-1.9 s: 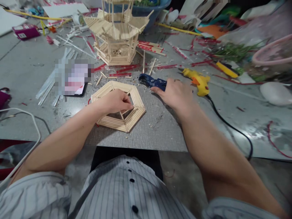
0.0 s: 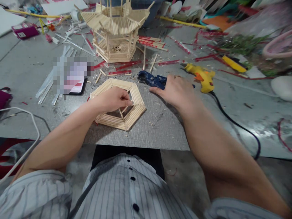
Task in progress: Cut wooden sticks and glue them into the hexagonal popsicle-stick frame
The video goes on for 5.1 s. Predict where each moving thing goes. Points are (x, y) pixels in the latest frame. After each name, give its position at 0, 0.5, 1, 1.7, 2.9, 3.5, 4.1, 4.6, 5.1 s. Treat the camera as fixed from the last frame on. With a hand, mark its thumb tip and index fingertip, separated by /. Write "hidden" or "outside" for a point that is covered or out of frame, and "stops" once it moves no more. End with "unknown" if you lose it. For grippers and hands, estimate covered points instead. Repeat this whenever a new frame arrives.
hexagonal wooden stick frame: (118, 103) (118, 103) (118, 103) (118, 103) (118, 103) (118, 103) (118, 103) (121, 105) (124, 107)
blue cutting pliers: (156, 80) (155, 81) (155, 82) (155, 82) (155, 82) (155, 81) (155, 82) (155, 78) (159, 71)
short wooden stick: (131, 105) (115, 79) (121, 110) (120, 116) (122, 116) (122, 117) (121, 116) (126, 117) (125, 91)
left hand: (131, 104)/(125, 109) (112, 83)/(112, 86) (116, 111)/(117, 112) (115, 117)/(116, 119) (118, 118)/(117, 119) (118, 118)/(116, 119) (117, 118)/(116, 118) (124, 119)/(119, 119) (127, 96)/(121, 101)
right hand: (149, 89)/(166, 81) (150, 89)/(165, 82) (149, 89)/(164, 83) (150, 90)/(167, 84) (149, 90)/(164, 83) (149, 89)/(164, 84) (149, 90)/(164, 83) (150, 85)/(162, 80) (153, 80)/(165, 72)

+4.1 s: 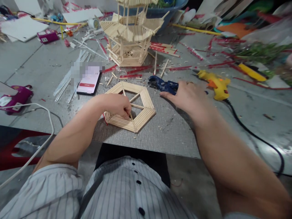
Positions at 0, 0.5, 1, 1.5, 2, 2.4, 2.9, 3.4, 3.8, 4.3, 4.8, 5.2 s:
hexagonal wooden stick frame: (130, 106) (132, 106) (135, 109) stops
blue cutting pliers: (166, 86) (166, 82) (171, 75) (175, 68) (168, 74) (167, 74) (167, 75) (166, 76) stops
short wooden stick: (130, 117) (135, 119) (137, 94) (135, 78) (130, 91) (132, 100) (131, 92) (128, 96) (128, 96) (128, 96) stops
left hand: (127, 119)/(125, 119) (133, 121)/(128, 120) (138, 98)/(132, 103) (133, 81)/(135, 79) (130, 93)/(128, 94) (131, 99)/(128, 101) (132, 93)/(130, 95) (128, 98)/(122, 100) (128, 99)/(122, 100) (124, 99)/(121, 100) (125, 101)/(122, 99) (124, 95)/(122, 96)
right hand: (159, 93)/(175, 88) (161, 89)/(174, 84) (164, 84)/(178, 77) (160, 88)/(177, 66) (161, 89)/(172, 69) (161, 89)/(170, 69) (160, 90)/(169, 69) stops

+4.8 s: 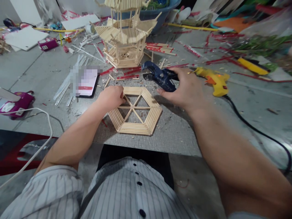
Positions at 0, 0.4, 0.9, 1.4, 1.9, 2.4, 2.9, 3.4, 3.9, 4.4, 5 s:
blue cutting pliers: (161, 77) (161, 76) (162, 77) (168, 78) (160, 85) (158, 80) (153, 81) (152, 83) (152, 84) stops
short wooden stick: (125, 97) (124, 96) (133, 79) (136, 84) (141, 92) (138, 84) (136, 83) (136, 84) (136, 85) (136, 87) (137, 89)
left hand: (122, 102)/(120, 100) (121, 96)/(120, 97) (134, 84)/(133, 82) (133, 82)/(130, 82) (139, 89)/(134, 87) (136, 88)/(137, 90) (135, 86)/(139, 88) (134, 86)/(133, 95) (135, 88)/(133, 95) (135, 88)/(130, 97) (135, 89)/(135, 94)
right hand: (157, 92)/(164, 71) (157, 90)/(165, 70) (155, 90)/(160, 71) (149, 91)/(154, 86) (152, 95)/(149, 85) (155, 94)/(153, 78) (157, 94)/(153, 77) (155, 95)/(152, 80) (156, 94)/(152, 82) (155, 95)/(154, 83) (154, 97)/(154, 88)

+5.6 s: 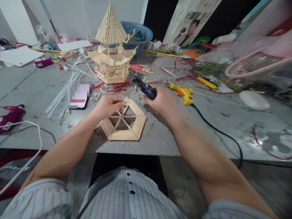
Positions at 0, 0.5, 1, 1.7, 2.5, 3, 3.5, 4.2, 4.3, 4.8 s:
hexagonal wooden stick frame: (123, 119) (123, 119) (123, 119) (123, 119) (123, 119) (123, 119) (123, 119) (121, 109) stops
blue cutting pliers: (146, 89) (147, 95) stops
yellow hot glue gun: (183, 92) (183, 92) (183, 92) (183, 92) (183, 92) (185, 91) (185, 84) (187, 68) (177, 71) (165, 82)
short wooden stick: (125, 100) (128, 124) (129, 127) (129, 128) (128, 128) (127, 126) (127, 126) (128, 115) (127, 113) (121, 104)
left hand: (125, 103)/(125, 107) (125, 126)/(125, 128) (124, 129)/(126, 131) (124, 130)/(127, 132) (125, 130)/(124, 131) (124, 129)/(122, 130) (125, 127)/(123, 129) (125, 117)/(128, 117) (124, 114)/(127, 113) (124, 103)/(123, 104)
right hand: (143, 96)/(150, 90) (142, 98)/(154, 94) (143, 98)/(151, 93) (144, 98)/(151, 94) (143, 100)/(148, 95) (190, 89)/(196, 87) unknown

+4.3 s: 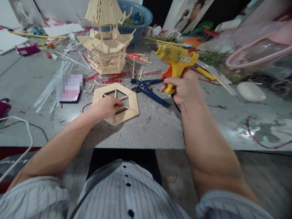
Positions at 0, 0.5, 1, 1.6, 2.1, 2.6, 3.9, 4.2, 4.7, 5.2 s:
yellow hot glue gun: (176, 60) (162, 71) (145, 87) (142, 94) (142, 94) (141, 94) (142, 93) (142, 94) (143, 94) (147, 89)
short wooden stick: (123, 107) (115, 98) (107, 84) (107, 84) (107, 84) (107, 84) (108, 85) (108, 84) (107, 84) (112, 87)
left hand: (119, 108)/(123, 107) (118, 96)/(118, 98) (108, 84)/(105, 86) (106, 82)/(103, 86) (106, 82)/(103, 85) (107, 82)/(104, 86) (110, 82)/(105, 86) (109, 81)/(104, 86) (109, 81)/(105, 86) (113, 85)/(109, 88)
right hand: (164, 80)/(169, 71) (149, 84)/(153, 82) (136, 98)/(138, 94) (133, 102)/(138, 96) (134, 103)/(136, 96) (134, 104)/(136, 95) (134, 103)/(139, 95) (134, 104)/(139, 95) (135, 104)/(138, 95) (137, 98)/(143, 92)

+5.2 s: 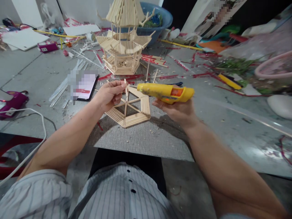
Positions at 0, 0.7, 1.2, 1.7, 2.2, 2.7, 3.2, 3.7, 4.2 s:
yellow hot glue gun: (165, 92) (171, 85) (172, 85) (172, 85) (172, 85) (171, 86) (171, 86) (217, 67) (233, 77)
short wooden stick: (126, 87) (131, 95) (132, 95) (131, 94) (131, 93) (131, 94) (131, 93) (133, 101) (137, 108)
left hand: (127, 86)/(124, 88) (134, 96)/(132, 95) (133, 96)/(131, 95) (133, 95)/(132, 94) (133, 93)/(131, 93) (132, 94)/(131, 93) (132, 94)/(131, 93) (134, 103)/(133, 102) (133, 111)/(135, 110)
right hand: (153, 101)/(159, 95) (158, 98)/(161, 97) (159, 98)/(163, 96) (159, 99)/(162, 97) (159, 99)/(163, 98) (158, 99)/(163, 95) (158, 99)/(162, 96) (196, 77)/(196, 78) (229, 78)/(223, 76)

